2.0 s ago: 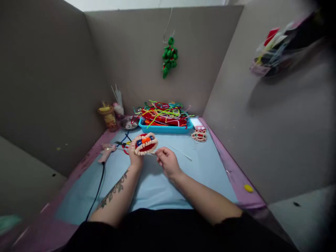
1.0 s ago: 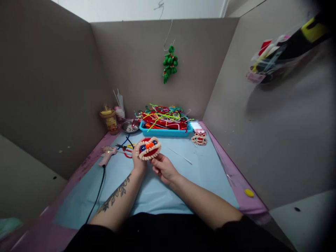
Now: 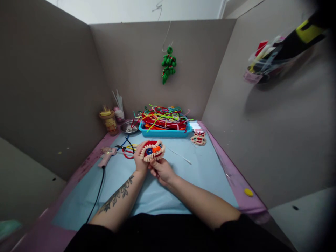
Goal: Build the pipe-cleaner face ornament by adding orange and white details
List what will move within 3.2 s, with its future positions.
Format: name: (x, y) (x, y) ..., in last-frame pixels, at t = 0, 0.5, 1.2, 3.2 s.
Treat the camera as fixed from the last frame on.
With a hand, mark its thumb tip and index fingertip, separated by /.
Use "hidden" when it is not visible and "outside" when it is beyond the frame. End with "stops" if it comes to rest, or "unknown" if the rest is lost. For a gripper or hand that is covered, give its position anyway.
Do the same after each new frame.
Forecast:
red and cream pipe-cleaner face ornament: (153, 151) (152, 151) (152, 151) (152, 161)
left hand: (150, 150)/(149, 143) (149, 150)/(149, 146) (149, 149)/(149, 144) (152, 154)/(154, 149)
right hand: (151, 159)/(150, 162) (149, 161)/(148, 161) (149, 160)/(149, 161) (161, 152)/(157, 147)

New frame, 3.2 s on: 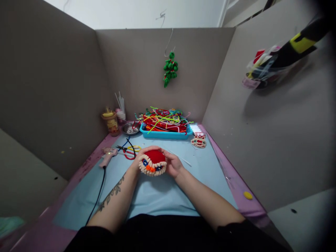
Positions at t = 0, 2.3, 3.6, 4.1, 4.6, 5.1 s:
red and cream pipe-cleaner face ornament: (153, 162) (149, 157) (154, 153) stops
orange pipe cleaner: hidden hidden hidden hidden (158, 110) (154, 148)
cream pipe cleaner: hidden (137, 142) (131, 141) (129, 146) (140, 145) (152, 146)
left hand: (154, 155)/(155, 150) (139, 143)/(140, 146) (133, 141)/(134, 142) (131, 146)/(124, 142) (140, 141)/(142, 141) (153, 147)/(152, 146)
right hand: (162, 153)/(158, 149) (158, 159)/(155, 153) (164, 153)/(164, 144) (159, 122)/(157, 123) (156, 108)/(155, 111) (154, 151)/(155, 152)

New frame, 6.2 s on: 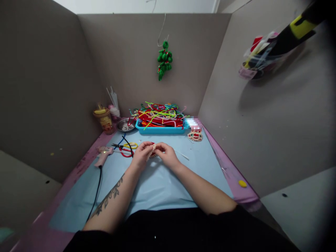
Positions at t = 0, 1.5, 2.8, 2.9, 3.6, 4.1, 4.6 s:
orange pipe cleaner: (154, 149) (161, 158) (156, 150) (156, 150) (154, 153) (155, 149) (155, 150)
cream pipe cleaner: (154, 146) (157, 148) (156, 148) (156, 148) (149, 161) (154, 147) (154, 148)
left hand: (154, 146)/(152, 145) (157, 151)/(152, 149) (157, 150)/(156, 151) (157, 151)/(156, 152) (155, 147)/(154, 151) (155, 146)/(154, 149) (155, 148)/(154, 148)

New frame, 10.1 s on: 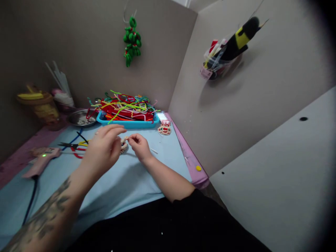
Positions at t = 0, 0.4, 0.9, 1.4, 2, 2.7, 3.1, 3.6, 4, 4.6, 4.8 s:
orange pipe cleaner: (128, 139) (126, 142) (117, 147) (111, 140) (111, 141) (119, 145) (122, 145) (120, 145) (119, 145) (121, 143) (121, 143)
cream pipe cleaner: (124, 141) (117, 138) (112, 138) (100, 135) (104, 136) (109, 170) (112, 169) (110, 169) (110, 170) (108, 172) (105, 172)
thin white stick: (154, 151) (137, 136) (128, 132) (119, 146) (117, 147) (122, 137) hidden hidden hidden hidden hidden
left hand: (123, 140)/(124, 132) (120, 141)/(122, 141) (112, 140)/(115, 138) (102, 137)/(103, 136) (105, 138)/(106, 138) (118, 147)/(121, 144) (120, 149)/(123, 147) (119, 149)/(123, 150) (121, 148)/(122, 149) (120, 146)/(123, 145) (119, 146)/(121, 147)
right hand: (128, 139)/(129, 140) (133, 136)/(133, 134) (135, 138)/(131, 137) (118, 149)/(117, 143) (123, 148)/(116, 145) (128, 141)/(121, 136) (123, 145)/(119, 145) (124, 148)/(118, 146) (124, 147)/(118, 144) (126, 143)/(121, 143) (123, 145)/(120, 145)

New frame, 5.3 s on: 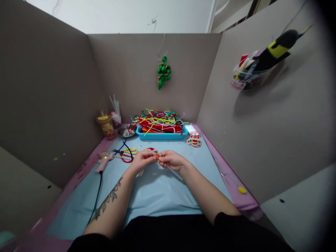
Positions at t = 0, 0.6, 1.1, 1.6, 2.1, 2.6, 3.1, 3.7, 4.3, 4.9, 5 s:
left hand: (157, 158)/(157, 158) (156, 153)/(156, 153) (156, 153)/(156, 154) (156, 154)/(155, 153) (155, 153)/(155, 153) (153, 153)/(154, 153) (152, 152)/(154, 151) (154, 153)/(154, 155) (155, 153)/(154, 152) (153, 152)/(152, 145) (153, 152)/(152, 145)
right hand: (158, 160)/(158, 161) (157, 155)/(153, 153) (158, 155)/(153, 153) (157, 154)/(156, 156) (156, 154)/(156, 153) (158, 154)/(154, 152) (159, 151)/(157, 152) (157, 157)/(157, 157) (158, 154)/(154, 153) (156, 154)/(157, 156) (156, 155)/(158, 157)

